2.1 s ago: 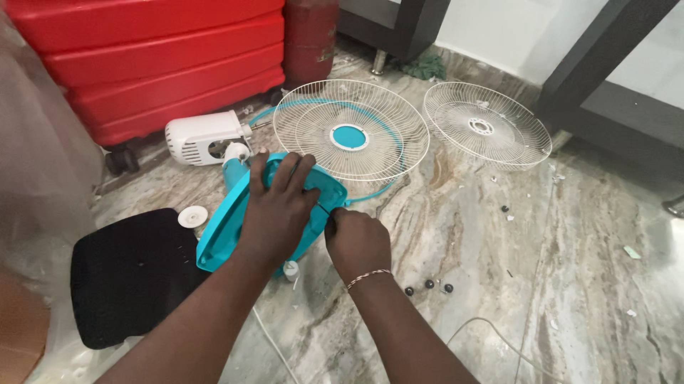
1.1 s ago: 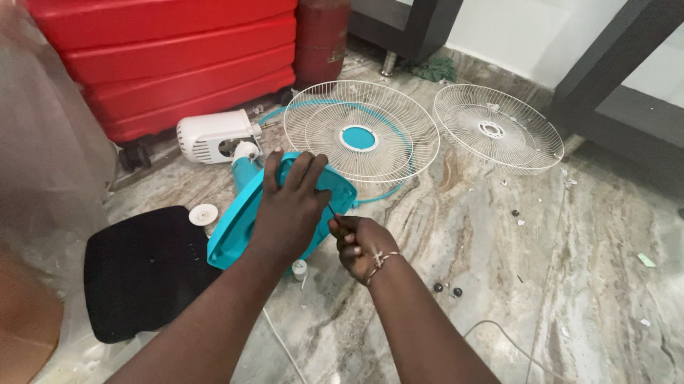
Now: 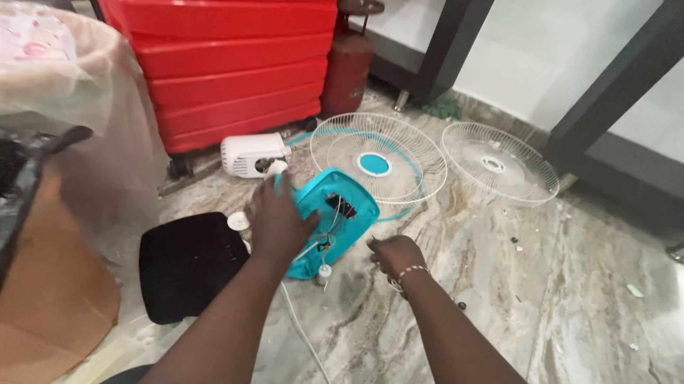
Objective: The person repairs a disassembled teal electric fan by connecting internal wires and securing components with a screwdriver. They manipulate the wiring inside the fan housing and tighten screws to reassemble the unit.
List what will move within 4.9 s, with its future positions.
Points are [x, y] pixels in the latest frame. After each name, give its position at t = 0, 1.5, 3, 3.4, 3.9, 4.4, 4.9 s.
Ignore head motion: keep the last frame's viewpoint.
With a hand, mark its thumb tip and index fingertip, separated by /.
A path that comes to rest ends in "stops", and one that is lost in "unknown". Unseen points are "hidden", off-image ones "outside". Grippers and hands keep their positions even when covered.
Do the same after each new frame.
teal fan body with white motor: [305, 208] [338, 220] [325, 192] [330, 197] stops
yellow-handled screwdriver: [374, 244] [394, 237] [379, 226] [372, 231] [377, 243] [378, 227] [378, 218]
white cylindrical capacitor: [324, 273] hidden [361, 231] [354, 245] [360, 219] [361, 216] [356, 210]
left hand: [319, 221]/[296, 186] [335, 219]/[345, 239] [306, 209]/[318, 213] [313, 216]/[323, 219] stops
right hand: [367, 239]/[373, 259] [382, 240]/[382, 237] [362, 226]/[366, 224] [358, 232]/[357, 233] [378, 211]/[360, 210] [352, 224]/[361, 216] [354, 215]/[366, 204]

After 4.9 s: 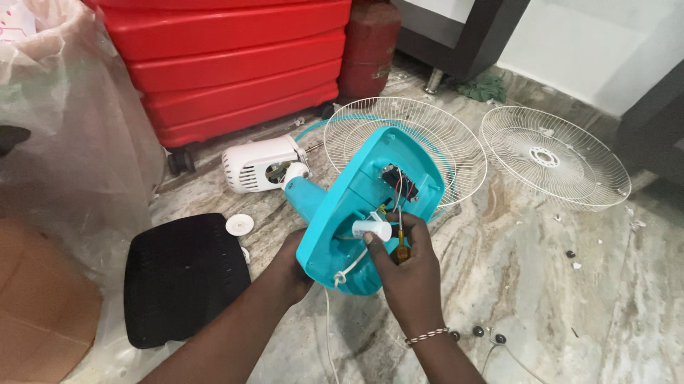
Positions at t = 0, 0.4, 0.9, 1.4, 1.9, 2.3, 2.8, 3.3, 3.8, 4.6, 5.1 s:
teal fan body with white motor: [342, 208] [341, 206] [342, 206] [344, 207] [345, 211] [350, 214] [345, 232] stops
yellow-handled screwdriver: [401, 241] [399, 245] [376, 245] [395, 237] [395, 233] [398, 230] [394, 250] stops
black base cover plate: [184, 278] [184, 278] [184, 278] [184, 278] [184, 278] [184, 278] [184, 278] [194, 274] [256, 235] [274, 251] [274, 251]
translucent three-blade fan propeller: hidden hidden hidden hidden hidden hidden hidden [176, 360] [176, 360] [176, 360] [175, 300]
white cylindrical capacitor: [372, 229] [371, 235] [357, 237] [365, 233] [356, 230] [361, 239] hidden hidden hidden hidden hidden
left hand: [325, 226]/[340, 231] [325, 225]/[340, 232] [322, 225]/[339, 230] [324, 225]/[340, 229] [328, 228]/[341, 230] [328, 229]/[318, 233] [318, 258]/[313, 252] [192, 273]/[136, 255] [214, 208]/[211, 219] [229, 274]/[191, 250] [175, 221]/[154, 225]
right hand: [369, 237]/[385, 221] [360, 248]/[385, 239] [346, 250]/[357, 232] [366, 225]/[370, 226] [359, 218]/[367, 227] [362, 228]/[380, 237] [363, 249]/[379, 257] stops

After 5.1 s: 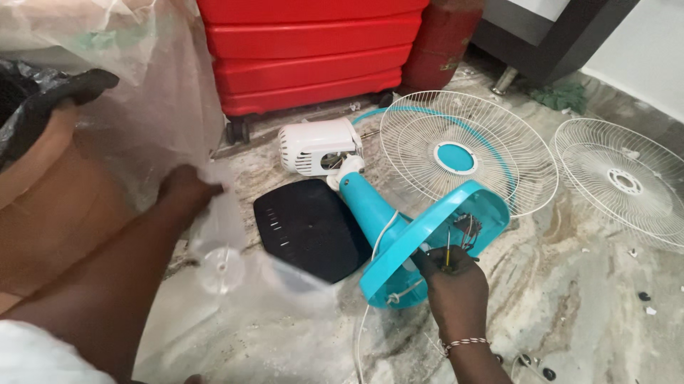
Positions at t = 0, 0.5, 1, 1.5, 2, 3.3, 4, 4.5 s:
teal fan body with white motor: [393, 233] [390, 231] [388, 230] [386, 230] [368, 216] [363, 213] [359, 218] [383, 177]
yellow-handled screwdriver: [448, 257] [447, 255] [444, 256] [441, 266] [388, 277] hidden hidden hidden
translucent three-blade fan propeller: [221, 269] [246, 207] [258, 218] [259, 221] [222, 249] [202, 253] stops
left hand: [226, 191]/[207, 190] [189, 139]/[192, 134] [242, 215]/[232, 227] [293, 217]/[282, 192] [292, 236]/[270, 235] [333, 171]/[341, 185] [299, 140]/[309, 156] [304, 80]/[314, 86]
right hand: [415, 252]/[427, 262] [414, 251]/[424, 263] [414, 252]/[424, 263] [416, 258]/[432, 258] [363, 253]/[378, 242] [328, 204]/[354, 200] [312, 181]/[317, 169] [330, 154]/[338, 105]

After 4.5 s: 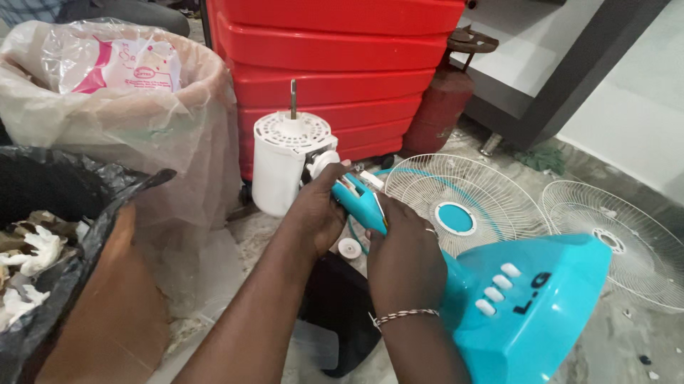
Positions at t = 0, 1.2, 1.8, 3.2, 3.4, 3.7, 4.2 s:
teal fan body with white motor: [427, 261] [389, 250] [382, 254] [361, 301] [360, 299] [359, 296] [369, 298]
yellow-handled screwdriver: hidden [339, 357] [320, 371] hidden hidden hidden hidden
left hand: [343, 167]/[350, 169] [313, 180]/[311, 182] [310, 185]/[312, 187] [324, 222]/[329, 223] [322, 221]/[326, 224] [324, 219]/[328, 223] [333, 222]/[335, 230]
right hand: [373, 237]/[380, 193] [346, 376]/[347, 325] outside/[333, 332] [362, 362]/[374, 341] [363, 357]/[370, 341] [360, 362]/[357, 355] outside

